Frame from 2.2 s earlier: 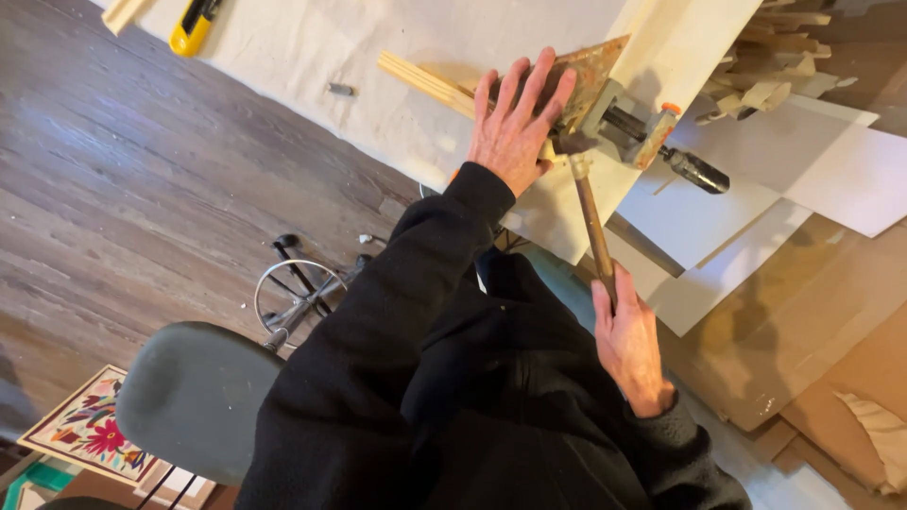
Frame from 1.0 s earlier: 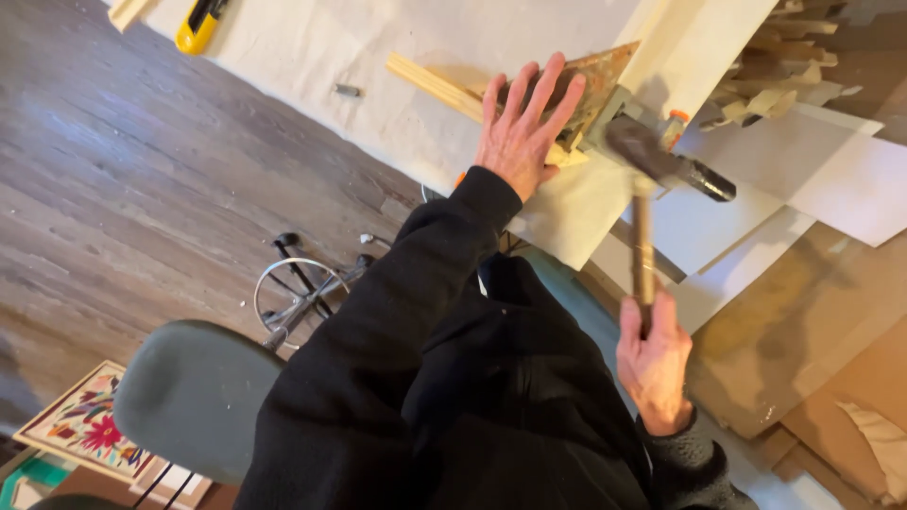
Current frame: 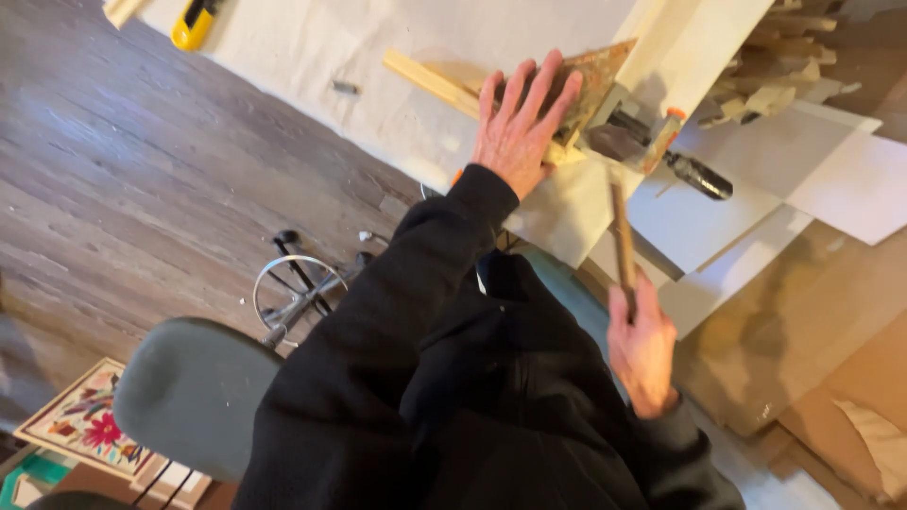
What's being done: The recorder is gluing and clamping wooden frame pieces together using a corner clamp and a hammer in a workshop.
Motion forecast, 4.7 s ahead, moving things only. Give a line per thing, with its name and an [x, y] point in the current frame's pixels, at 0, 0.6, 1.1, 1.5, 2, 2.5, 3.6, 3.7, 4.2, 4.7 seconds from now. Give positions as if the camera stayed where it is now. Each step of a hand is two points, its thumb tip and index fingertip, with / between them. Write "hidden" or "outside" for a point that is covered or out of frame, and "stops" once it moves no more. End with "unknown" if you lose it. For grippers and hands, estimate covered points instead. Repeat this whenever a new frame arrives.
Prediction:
wooden-handled hammer: [621, 227] [635, 224] outside outside outside stops
gray corner clamp with black screw handles: [621, 123] [621, 123] [552, 131] [522, 177] [582, 150] [576, 147] [573, 153] [568, 145] [571, 145] [604, 125]
left hand: [551, 174]/[575, 76] [551, 175]/[573, 76] [475, 220]/[458, 213] [498, 253]/[476, 229] [494, 240]/[470, 254] [487, 254]/[464, 271] [449, 246]/[464, 252] [464, 255]/[449, 247] [442, 240]/[467, 252] [536, 151]/[524, 76]
right hand: [617, 292]/[632, 268] [636, 298]/[648, 271] outside outside [675, 198]/[688, 194] [689, 174]/[706, 172] [709, 184]/[715, 176] [729, 169]/[689, 197] [699, 192]/[730, 171] [722, 179]/[772, 149]

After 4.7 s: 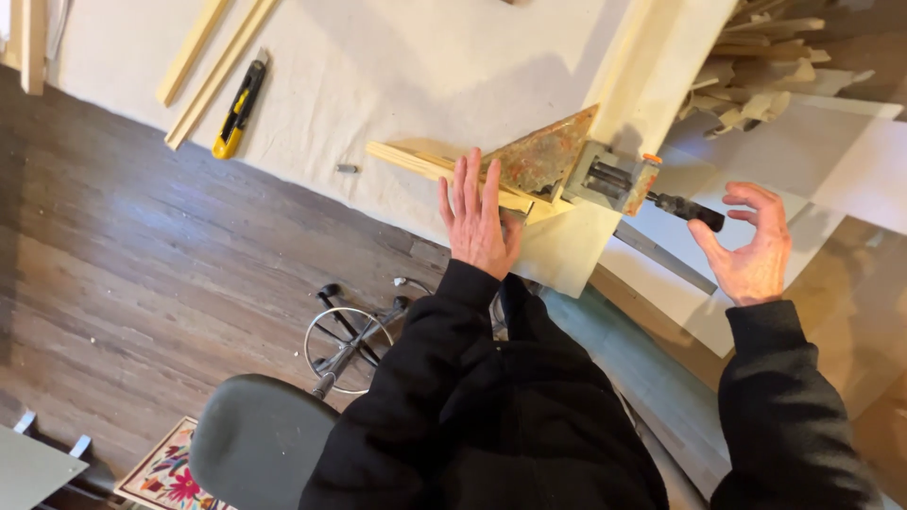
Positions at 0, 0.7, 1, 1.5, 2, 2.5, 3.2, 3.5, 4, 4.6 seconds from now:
paint-stained triangular plate: [546, 154] [551, 143] [505, 94] [487, 104] stops
L-shaped wooden frame piece: [604, 88] [604, 88] [604, 88] [615, 77] [599, 100] [592, 111] [485, 243] [464, 310] [436, 381] [407, 384]
gray corner clamp with black screw handles: [574, 184] [552, 192] stops
left hand: [514, 215]/[489, 159] [530, 184]/[512, 120] [496, 136]/[481, 73] [510, 179]/[484, 159] [504, 199]/[484, 166] [465, 173]/[478, 134] [460, 292]/[463, 242] [474, 333]/[481, 293] [473, 380]/[465, 347] [446, 381]/[435, 351]
right hand: [694, 221]/[735, 191] [695, 217]/[730, 188] [702, 192]/[732, 169] [595, 112]/[616, 108] [603, 104]/[624, 93] [615, 55]/[617, 32] [557, 236]/[579, 192] [546, 294]/[552, 246] [627, 397]/[588, 263] [583, 371]/[660, 273]

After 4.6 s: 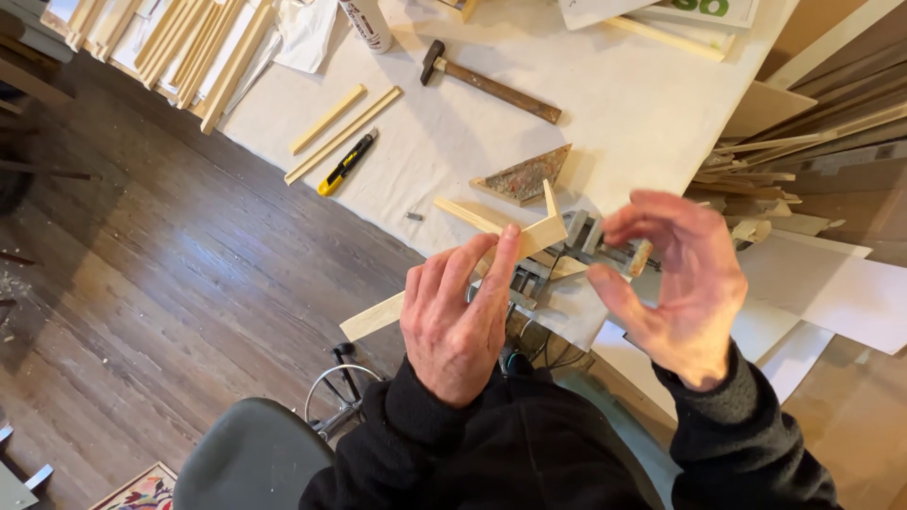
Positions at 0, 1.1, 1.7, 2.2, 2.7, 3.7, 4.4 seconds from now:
yellow and black utility knife: [349, 163] [349, 163] [349, 163] [349, 163] [349, 163] [500, 293] [572, 302]
L-shaped wooden frame piece: [482, 264] [310, 192] [323, 139] [353, 138] [313, 94] stops
left hand: [501, 278]/[510, 225] [252, 278]/[234, 264] [273, 207]/[262, 197] [297, 204]/[285, 190] [315, 182]/[303, 158] [505, 305]/[505, 283] [528, 260]/[548, 233]
right hand: [589, 273]/[633, 195] [552, 254]/[552, 258] [402, 252]/[402, 241] [374, 257]/[375, 257] [353, 269]/[355, 265] [529, 314]/[536, 308] [572, 274]/[583, 256]

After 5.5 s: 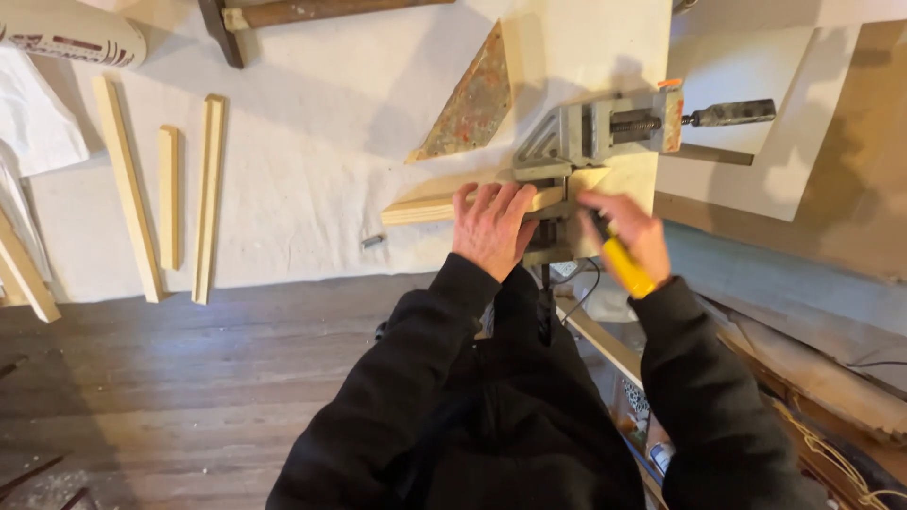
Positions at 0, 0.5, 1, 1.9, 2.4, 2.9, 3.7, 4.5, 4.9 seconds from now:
yellow and black utility knife: [615, 251] [623, 241] [633, 238] [657, 264] [472, 341] [305, 328] [226, 293] stops
long grooved wooden strip: [208, 200] [208, 200] [208, 200] [208, 200] [208, 200] [208, 200] [211, 230] [140, 417] [159, 392]
short grooved wooden strip: [170, 197] [170, 197] [170, 197] [170, 197] [170, 197] [170, 197] [170, 197] [180, 235] [200, 266]
left hand: [530, 223]/[530, 185] [528, 222]/[527, 188] [527, 222]/[525, 189] [536, 268]/[517, 219] [394, 356]/[407, 351] [227, 348]/[227, 344] [238, 295]/[217, 276] [164, 426]/[144, 394] [190, 394]/[169, 384]
right hand: [586, 205]/[588, 187] [587, 206]/[586, 185] [590, 208]/[589, 189] [598, 252]/[599, 235] [453, 332]/[439, 325] [325, 311]/[303, 303] [231, 259]/[231, 235] [178, 261]/[150, 261] [171, 306]/[159, 285]

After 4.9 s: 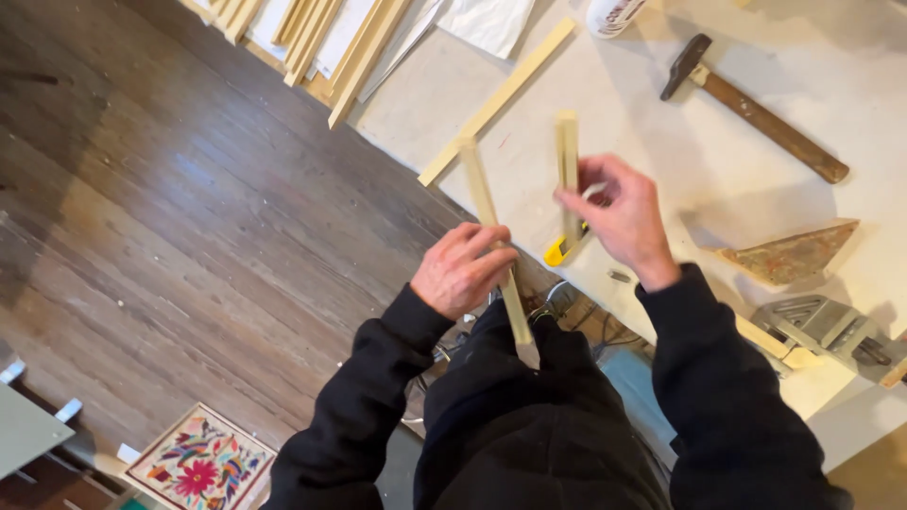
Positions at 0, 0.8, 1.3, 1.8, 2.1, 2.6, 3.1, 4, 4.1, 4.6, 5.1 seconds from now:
white glue bottle: [615, 14] [615, 14] [615, 14] [615, 14] [615, 14] [615, 14] [615, 14] [615, 14] [615, 14] [615, 14] outside
long grooved wooden strip: [499, 252] [591, 282] [612, 308] [685, 321] [673, 359] [639, 358] [621, 304] [611, 273] [611, 273] [585, 270] [463, 301]
short grooved wooden strip: [568, 180] [648, 226] [667, 244] [713, 262] [700, 283] [683, 309] [676, 277] [662, 255] [662, 255] [628, 240] [500, 260]
left hand: [503, 270]/[512, 253] [583, 315]/[600, 307] [602, 321]/[633, 316] [671, 333]/[706, 285] [693, 370]/[729, 317] [661, 365]/[699, 324] [650, 322]/[681, 269] [650, 286]/[666, 227] [649, 285]/[663, 227] [623, 270]/[623, 217] [505, 280]/[489, 235]
right hand: [554, 196]/[559, 174] [648, 244]/[645, 224] [679, 259]/[677, 240] [711, 294]/[715, 274] [692, 322]/[697, 301] [734, 320]/[741, 299] [711, 283]/[719, 264] [694, 251]/[698, 233] [694, 251]/[697, 232] [678, 221]/[658, 211] outside

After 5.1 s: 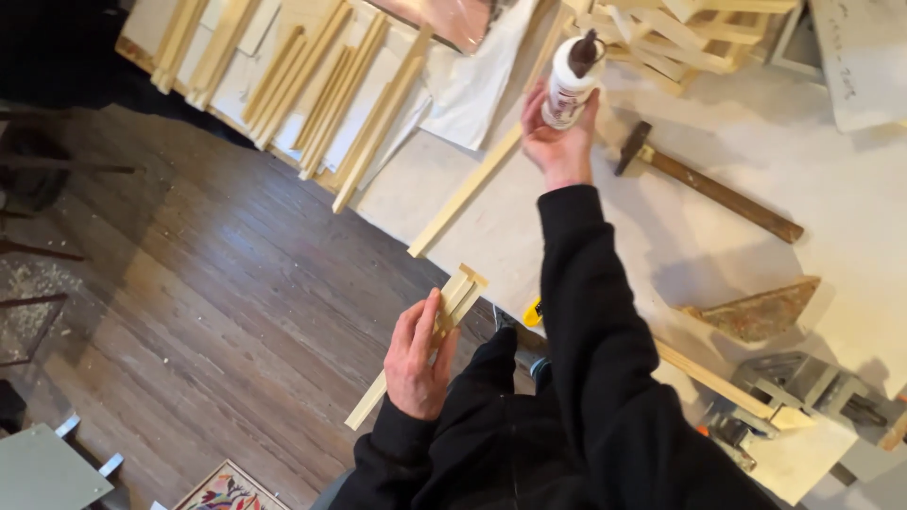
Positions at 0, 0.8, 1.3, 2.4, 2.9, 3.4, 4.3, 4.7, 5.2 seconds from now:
white glue bottle: [571, 82] [803, 188] [650, 355] [880, 315] [852, 307] [843, 291] [638, 82] [583, 109] [583, 109]
long grooved wooden strip: [411, 350] [424, 354] [430, 373] [478, 383] [474, 379] [471, 381] [417, 367] [412, 358] [479, 383]
short grooved wooden strip: [453, 312] [476, 314] [488, 332] [563, 385] [559, 380] [560, 384] [489, 353] [487, 348] [558, 405]
left hand: [455, 330]/[435, 289] [473, 335]/[460, 294] [483, 343]/[472, 304] [537, 401]/[550, 348] [534, 400]/[549, 344] [531, 405]/[547, 349] [474, 378]/[469, 324] [470, 373]/[470, 316] [524, 420]/[551, 363]
right hand: [605, 84]/[541, 77] [662, 234]/[716, 184] [643, 302]/[682, 265] [895, 332]/[859, 264] [842, 327]/[847, 260] [835, 315]/[835, 239] [609, 116]/[607, 102] [540, 217]/[521, 200] [651, 400]/[616, 373]

